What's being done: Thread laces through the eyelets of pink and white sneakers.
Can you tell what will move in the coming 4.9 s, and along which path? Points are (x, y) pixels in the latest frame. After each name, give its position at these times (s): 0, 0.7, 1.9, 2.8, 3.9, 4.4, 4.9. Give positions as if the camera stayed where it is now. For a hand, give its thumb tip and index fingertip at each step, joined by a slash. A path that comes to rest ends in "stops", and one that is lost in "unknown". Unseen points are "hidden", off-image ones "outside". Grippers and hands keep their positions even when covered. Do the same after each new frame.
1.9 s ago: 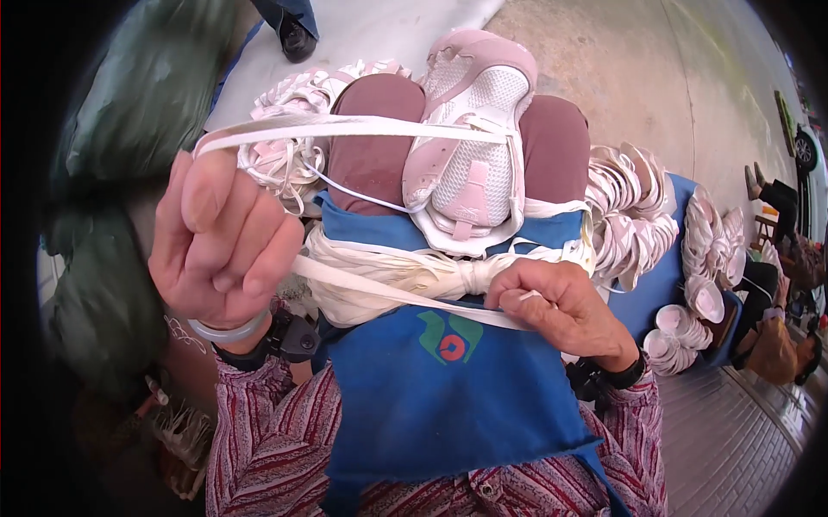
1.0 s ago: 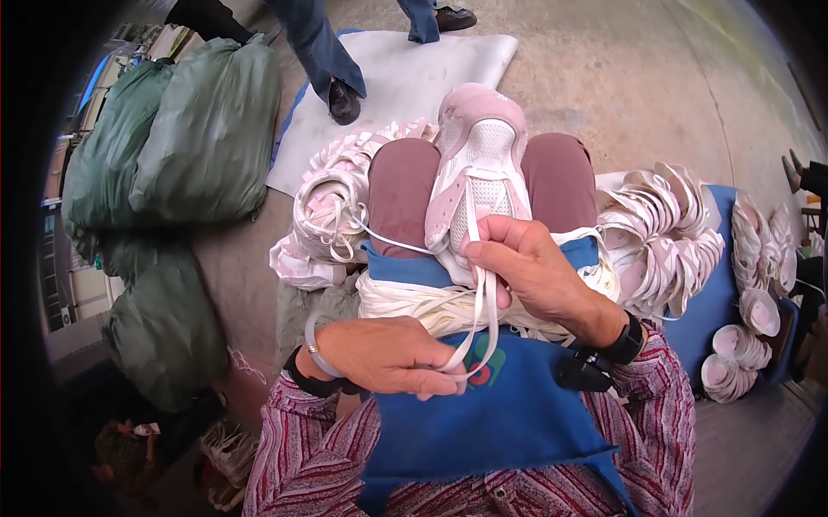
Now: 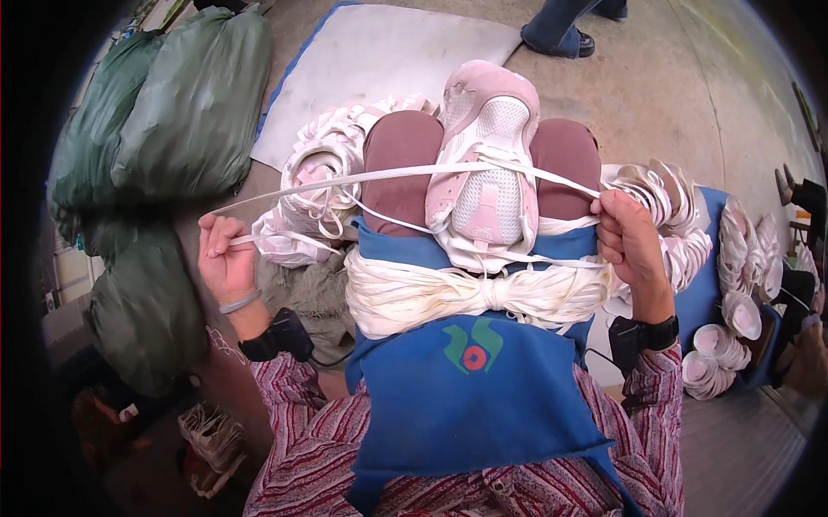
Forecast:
white flat shoelace: (481, 164) (483, 168) (496, 168) (493, 160) hidden (487, 169) (450, 208)
left hand: (201, 223)/(200, 230) (170, 219)/(174, 189) (439, 154)/(430, 155) (476, 174)/(463, 169) (487, 168)/(479, 149) (452, 174)/(447, 174) (206, 405)/(212, 410)
right hand: (604, 197)/(595, 208) (617, 189)/(614, 183) (555, 183)/(555, 172) (514, 201)/(537, 193) (530, 169)/(536, 174) (524, 186)/(534, 188) (519, 188)/(528, 189)

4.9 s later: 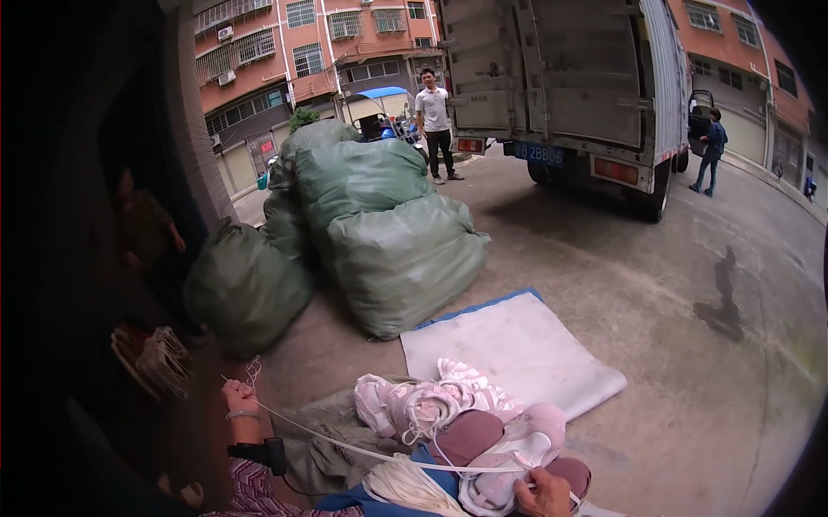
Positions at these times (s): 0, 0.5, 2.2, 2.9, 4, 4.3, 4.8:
white flat shoelace: (485, 470) (492, 472) (520, 467) (531, 473) (527, 466) stops
left hand: (231, 377)/(230, 384) (259, 358)/(259, 366) (489, 446)/(487, 446) (481, 473)/(482, 462) (481, 460)/(486, 460) (483, 462)/(485, 459) (498, 452)/(501, 447)
right hand: (525, 480)/(530, 485) (531, 481)/(535, 485) (543, 495)/(545, 503) (595, 510)/(599, 504) (532, 500)/(536, 492) (537, 496)/(540, 491) (543, 489)/(543, 481)

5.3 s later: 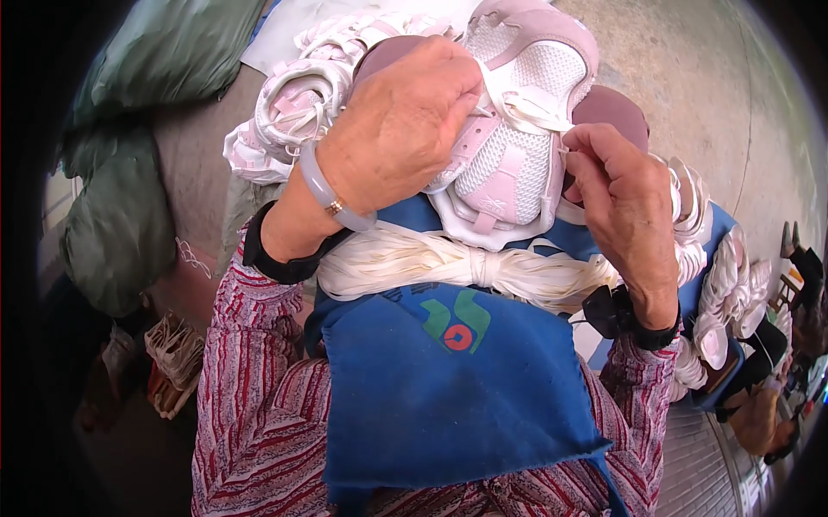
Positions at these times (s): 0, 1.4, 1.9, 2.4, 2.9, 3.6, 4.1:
white flat shoelace: (528, 114) (525, 106) (524, 108) (509, 117) (496, 98) (495, 138) (523, 131)
pink and white sneaker upper: (515, 123) (521, 112) (519, 100) (508, 75) (513, 73) (489, 110) (499, 121)
left hand: (473, 97)/(471, 89) (488, 102)/(485, 90) (492, 149)/(496, 92) (494, 153)/(487, 90) (470, 122)/(482, 90) (483, 138)/(486, 214) (553, 283)/(549, 285)
right hand: (576, 157)/(575, 152) (576, 163)/(572, 129) (562, 166)/(555, 137) (442, 216)/(431, 206) (503, 130)/(513, 114) (542, 355)/(542, 362) (629, 316)/(592, 335)

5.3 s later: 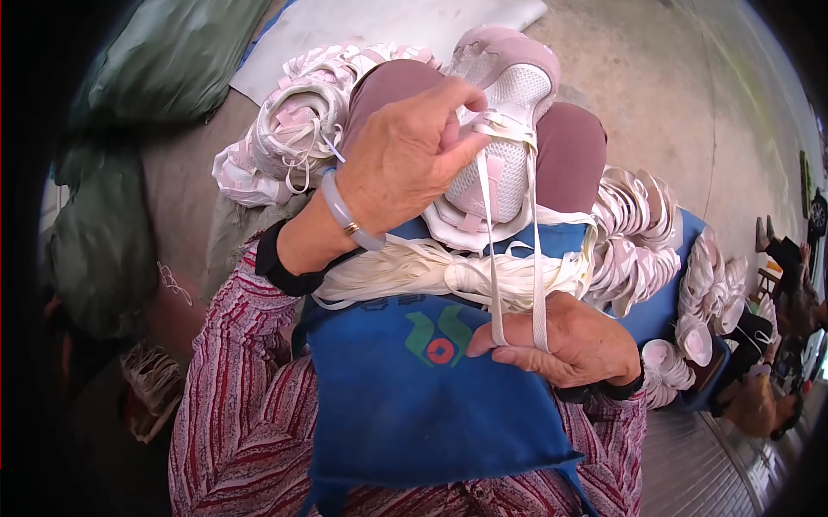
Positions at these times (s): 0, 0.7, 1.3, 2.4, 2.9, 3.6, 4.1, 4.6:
left hand: (471, 138)/(459, 125) (469, 123)/(457, 122) (478, 186)/(483, 176) (449, 214)/(427, 225) (464, 312)/(429, 312) (506, 345)/(483, 332) (500, 351)/(484, 334) (452, 241)/(469, 248)
right hand: (493, 359)/(475, 351) (547, 388)/(524, 376) (527, 240)/(536, 223) (524, 191)/(542, 171) (520, 222)/(509, 210) (559, 212)/(543, 204) (551, 212)/(537, 200) (509, 243)/(481, 271)

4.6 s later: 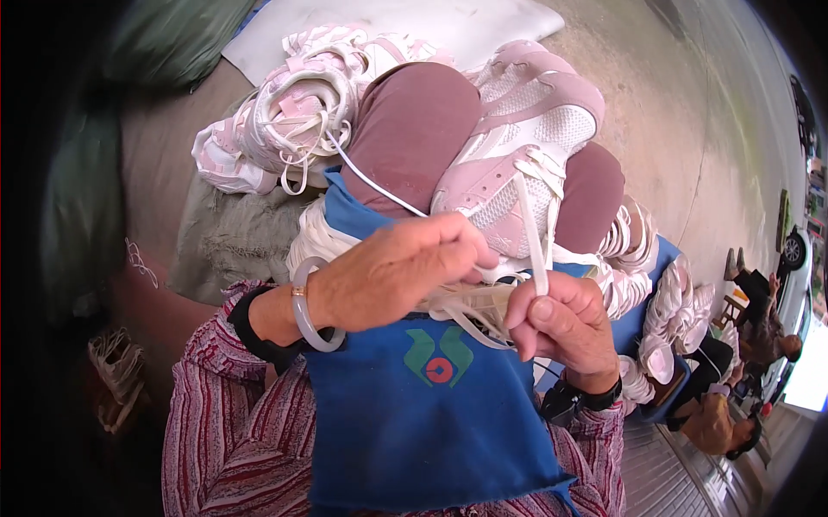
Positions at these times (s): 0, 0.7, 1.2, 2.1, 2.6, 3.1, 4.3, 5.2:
white flat shoelace: (537, 181) (552, 191) (515, 177) (538, 186) (532, 183) (535, 182) (526, 178) (539, 174)
pink and white sneaker upper: (520, 153) (520, 153) (520, 153) (520, 153) (520, 153) (520, 153) (513, 172) (522, 170)
left hand: (480, 281)/(486, 282) (296, 131)/(272, 177) (94, 179)/(100, 160) (481, 165)/(474, 148) (473, 168)/(451, 172) (486, 143)/(472, 142) (470, 160)/(470, 157) (498, 159)/(499, 150)
right hand: (538, 290)/(504, 312) (617, 270)/(596, 287) (639, 243)/(627, 235) (554, 281)/(556, 272) (554, 297)/(558, 290) (573, 252)/(584, 228) (559, 222)/(561, 216) (554, 232)/(568, 219)

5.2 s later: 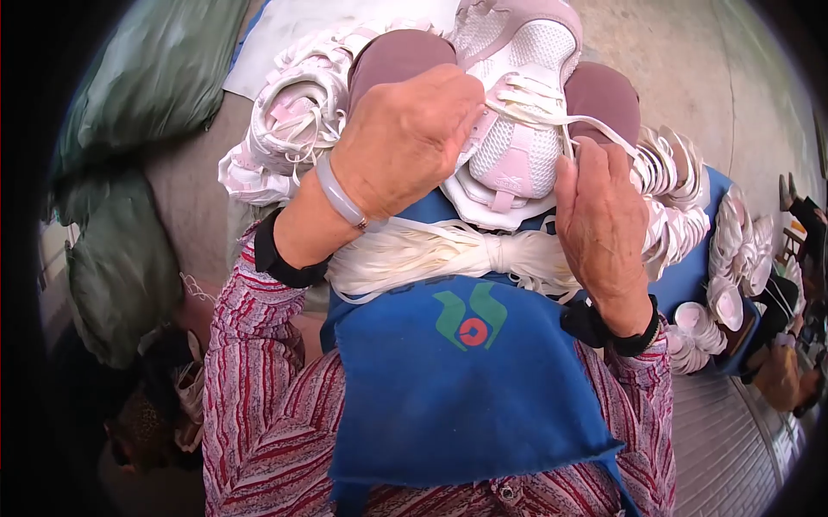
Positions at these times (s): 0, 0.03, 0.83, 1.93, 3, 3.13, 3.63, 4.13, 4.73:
white flat shoelace: (528, 109) (529, 108) (519, 106) (523, 98) (565, 118) (523, 89) (509, 97) (527, 121) (527, 112)
pink and white sneaker upper: (515, 110) (516, 111) (507, 109) (512, 99) (502, 88) (503, 86) (499, 94) (511, 112) (511, 112)
left hand: (474, 104)/(474, 95) (481, 105)/(478, 96) (465, 105)/(463, 96) (472, 92)/(463, 85) (462, 112)/(469, 95) (461, 111)/(468, 90) (463, 144)/(471, 119) (471, 159)/(493, 133) (489, 265)/(488, 282)
right hand: (566, 167)/(578, 150) (563, 168)/(574, 151) (567, 164)/(565, 138) (508, 132)/(505, 110) (490, 112)/(492, 105) (491, 118)/(499, 120) (500, 142)/(510, 146) (545, 320)/(547, 311) (648, 138)/(616, 152)

